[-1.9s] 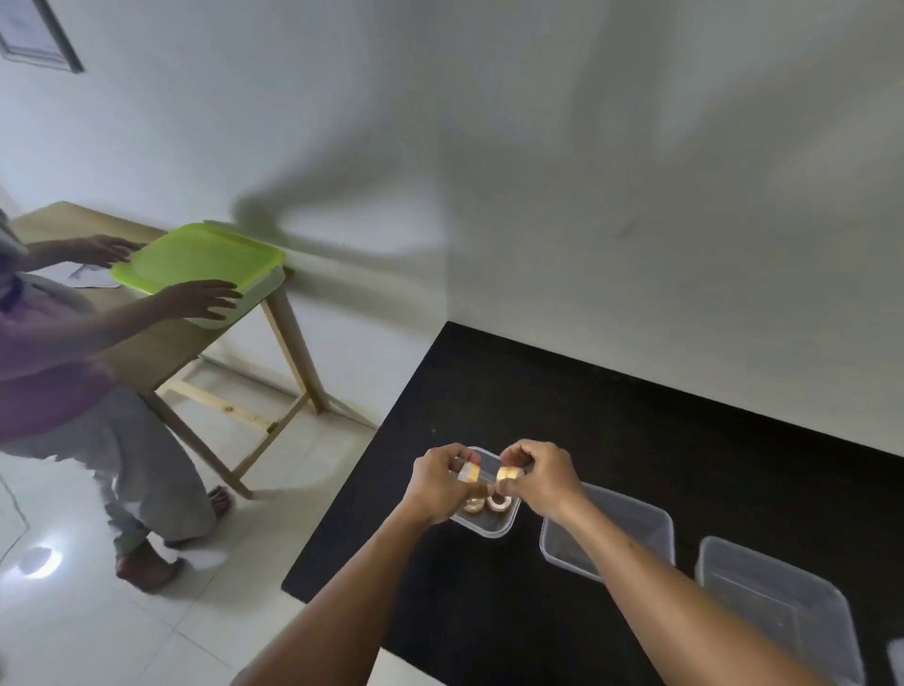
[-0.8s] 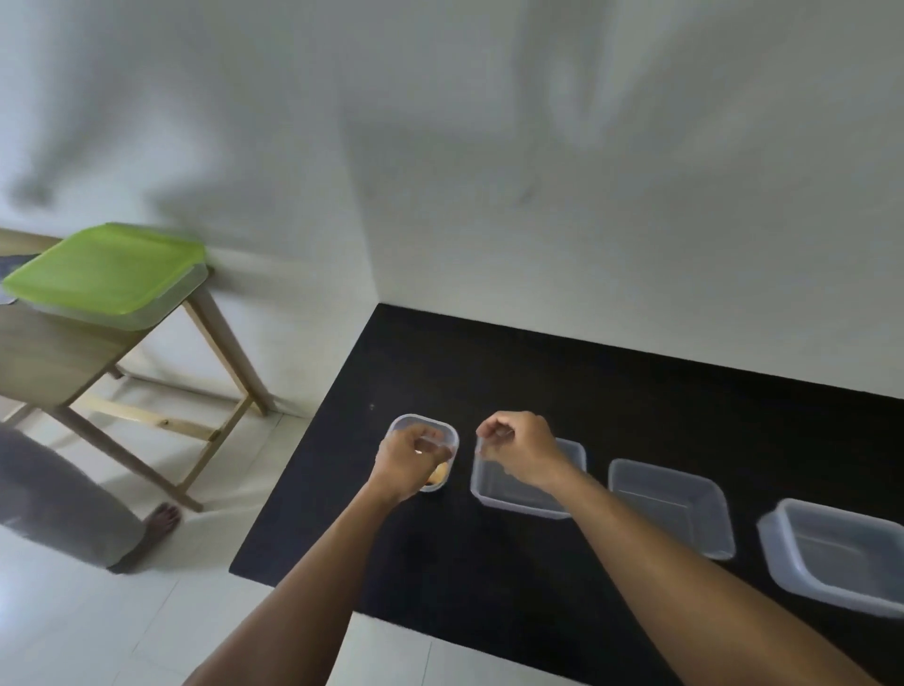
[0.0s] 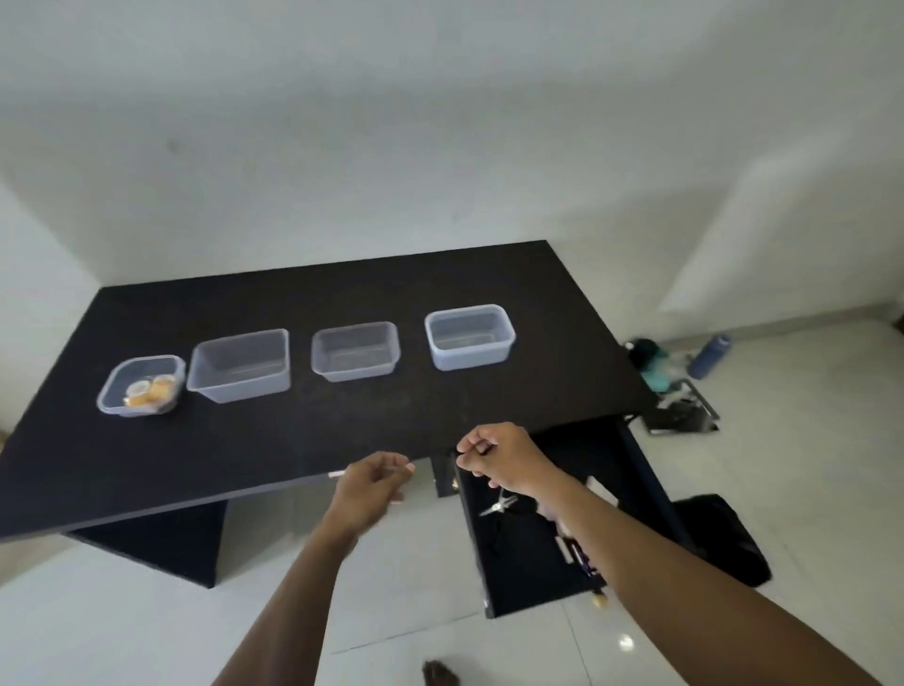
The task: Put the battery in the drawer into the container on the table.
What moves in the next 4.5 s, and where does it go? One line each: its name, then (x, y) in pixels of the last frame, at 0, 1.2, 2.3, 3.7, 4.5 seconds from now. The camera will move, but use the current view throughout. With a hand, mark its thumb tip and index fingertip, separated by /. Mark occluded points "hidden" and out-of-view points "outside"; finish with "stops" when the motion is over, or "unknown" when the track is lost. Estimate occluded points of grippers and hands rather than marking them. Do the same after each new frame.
square patterned paper pad: hidden (606, 502) (587, 501) (586, 485) (586, 485)
left hand: (409, 468)/(408, 469) (587, 544)/(578, 545) (572, 527)/(557, 535) (593, 567)/(575, 550) (580, 553)/(578, 552)
right hand: (460, 462)/(461, 457) (626, 525)/(619, 516) (590, 513)/(595, 495) (634, 528)/(617, 521) (619, 518)/(621, 522)

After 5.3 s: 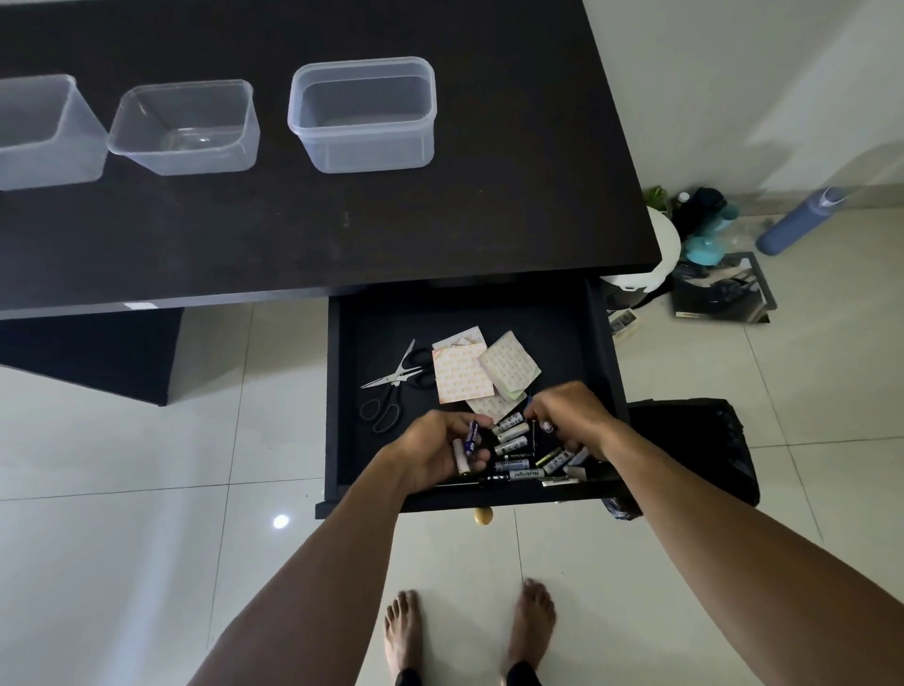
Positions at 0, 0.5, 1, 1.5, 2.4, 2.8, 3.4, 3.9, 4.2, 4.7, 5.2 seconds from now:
handful of batteries: (468, 446) hidden hidden hidden hidden hidden (471, 456) (434, 440) (411, 423) (140, 401) outside
handful of batteries: (547, 429) hidden hidden hidden hidden hidden (549, 427) (533, 403) (505, 408) (284, 342) outside
left hand: (463, 437)/(489, 431) (506, 461)/(499, 459) (515, 474)/(508, 460) (505, 477)/(500, 464) (491, 445)/(505, 461) (488, 440)/(497, 452) (477, 430)/(493, 439) (445, 411)/(460, 401) (424, 417)/(439, 391) (165, 401)/(187, 355) outside
right hand: (539, 412)/(531, 421) (515, 423)/(551, 429) (556, 448)/(555, 441) (543, 467)/(552, 447) (531, 456)/(555, 455) (559, 460)/(558, 452) (527, 417)/(535, 437) (505, 376)/(494, 383) (473, 381)/(467, 389) (246, 347)/(264, 332) outside/(1, 197)

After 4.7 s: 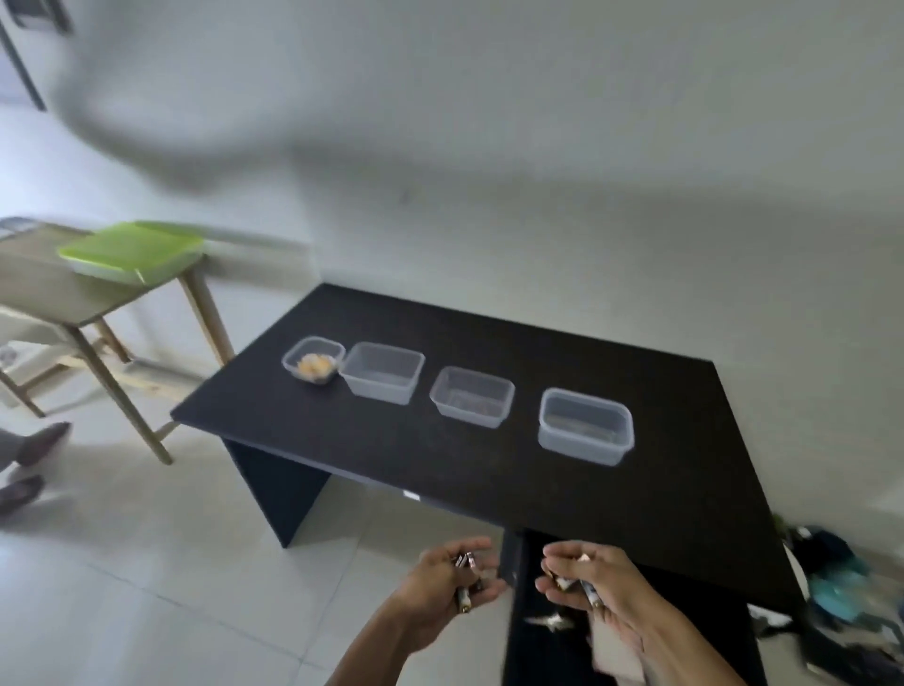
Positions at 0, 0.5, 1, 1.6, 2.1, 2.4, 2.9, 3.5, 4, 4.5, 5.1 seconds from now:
handful of batteries: (466, 579) (359, 438) (354, 358) (368, 365) (377, 370) (377, 380) stops
handful of batteries: (582, 583) (457, 451) (404, 356) (397, 351) (396, 372) (390, 380) stops
left hand: (478, 584)/(493, 558) (365, 433)/(377, 416) (352, 358)/(367, 347) (371, 355)/(380, 364) (376, 368)/(383, 368) (366, 363)/(381, 364) (370, 353)/(380, 345) (410, 378)/(416, 367) (524, 532)/(532, 520) outside outside
right hand: (547, 573)/(545, 563) (432, 437)/(435, 439) (389, 342)/(392, 341) (380, 347)/(387, 353) (389, 375)/(385, 368) (394, 371)/(388, 365) (391, 359)/(391, 349) (469, 381)/(470, 370) (610, 527)/(614, 520) outside/(728, 676) outside/(714, 684)

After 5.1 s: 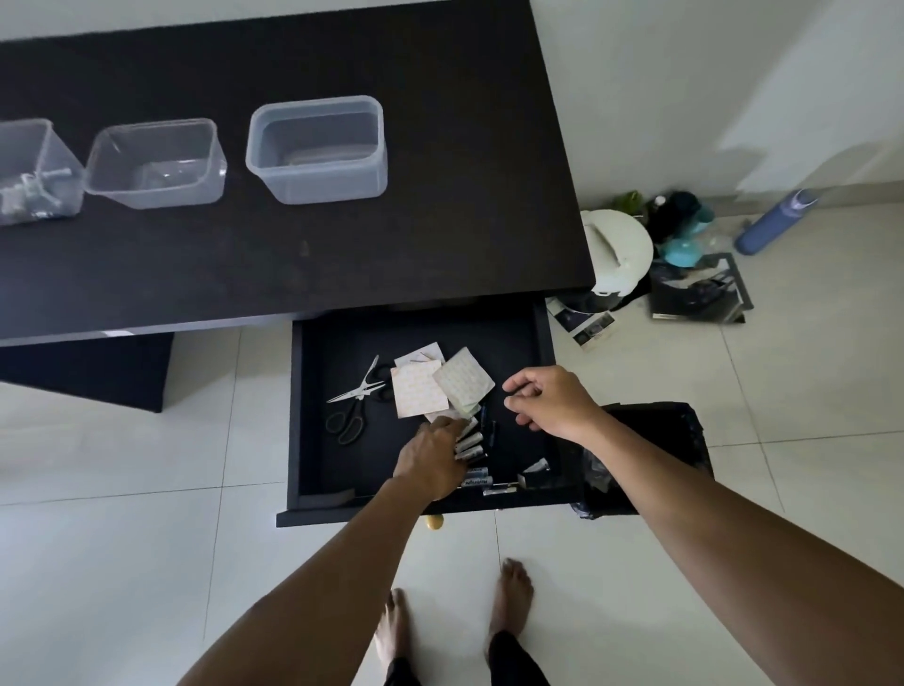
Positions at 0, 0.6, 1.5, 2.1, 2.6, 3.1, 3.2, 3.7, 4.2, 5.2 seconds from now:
handful of batteries: (470, 443) (474, 453) (472, 468) (449, 454) (403, 433) (404, 444) (407, 445) (405, 456) (408, 459) (396, 457)
handful of batteries: (490, 429) (490, 429) (490, 429) (486, 419) (488, 425) (491, 431) (490, 415) (475, 446) (462, 473) (455, 470)
left hand: (459, 464)/(465, 418) (469, 457)/(478, 433) (473, 479)/(473, 460) (444, 460)/(468, 450) (410, 420)/(411, 413) (415, 432)/(416, 420) (418, 432)/(417, 421) (419, 438)/(420, 427) (420, 442)/(422, 431) (405, 443)/(414, 439)
right hand: (510, 400)/(507, 393) (495, 404)/(493, 396) (494, 400)/(490, 394) (478, 430)/(496, 416) (486, 434)/(481, 409) (494, 427)/(479, 417) (496, 414)/(480, 409) (458, 454)/(488, 461) (466, 462)/(460, 468) (441, 486)/(446, 483)

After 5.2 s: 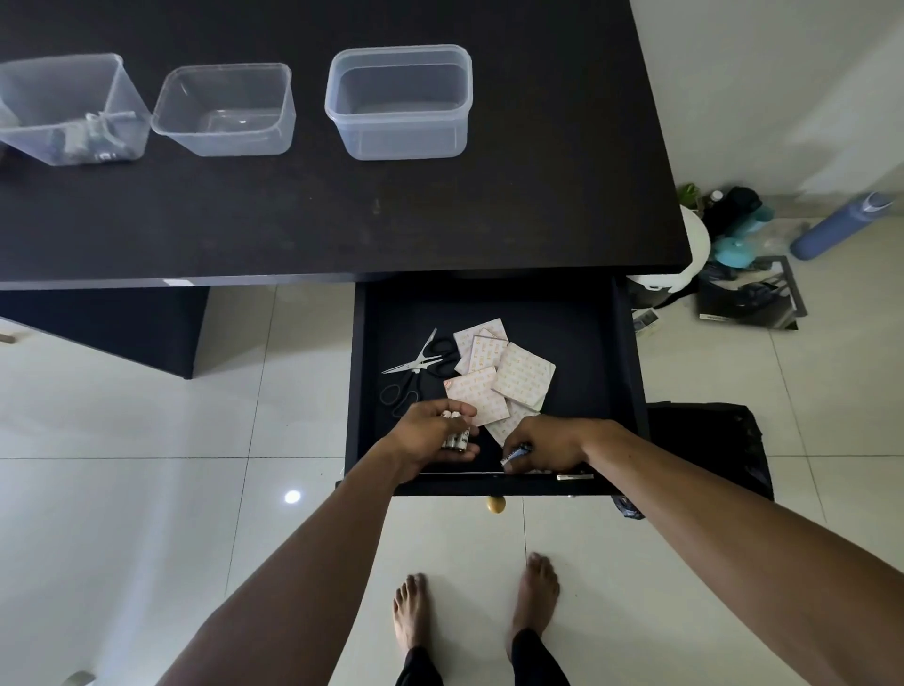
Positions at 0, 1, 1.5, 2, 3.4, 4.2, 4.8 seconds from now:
handful of batteries: (456, 436) (364, 402) outside outside (59, 110) (74, 122) (74, 122)
handful of batteries: (517, 454) (487, 386) (134, 294) outside (100, 112) (103, 117) (106, 121)
left hand: (468, 421)/(475, 417) (377, 391)/(388, 376) outside outside (44, 95)/(69, 87) outside (194, 188)/(219, 189)
right hand: (503, 469)/(505, 467) (454, 366)/(441, 364) (97, 297)/(88, 286) outside (72, 114)/(86, 100) (23, 8)/(39, 3) (322, 185)/(335, 177)

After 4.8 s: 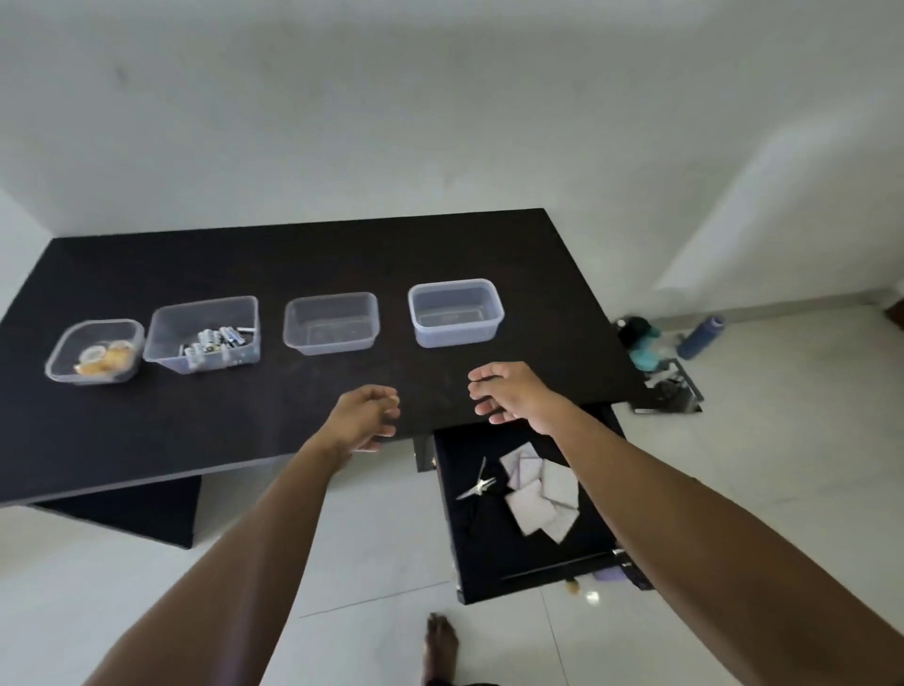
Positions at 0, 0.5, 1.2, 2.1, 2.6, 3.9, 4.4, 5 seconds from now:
single white battery: hidden hidden (634, 535) (634, 535) hidden (601, 495) (493, 467) (298, 417)
left hand: (392, 399)/(399, 396) (497, 515)/(502, 508) (514, 517)/(486, 492) (507, 530)/(485, 498) (511, 518)/(486, 498) (525, 503)/(498, 481) (414, 515)/(385, 489) (218, 461)/(206, 447)
right hand: (472, 389)/(470, 381) (611, 482)/(607, 470) (613, 446)/(607, 438) (611, 502)/(601, 502) (617, 519)/(603, 518) (582, 491)/(574, 491) (482, 473)/(466, 462) (286, 421)/(276, 413)

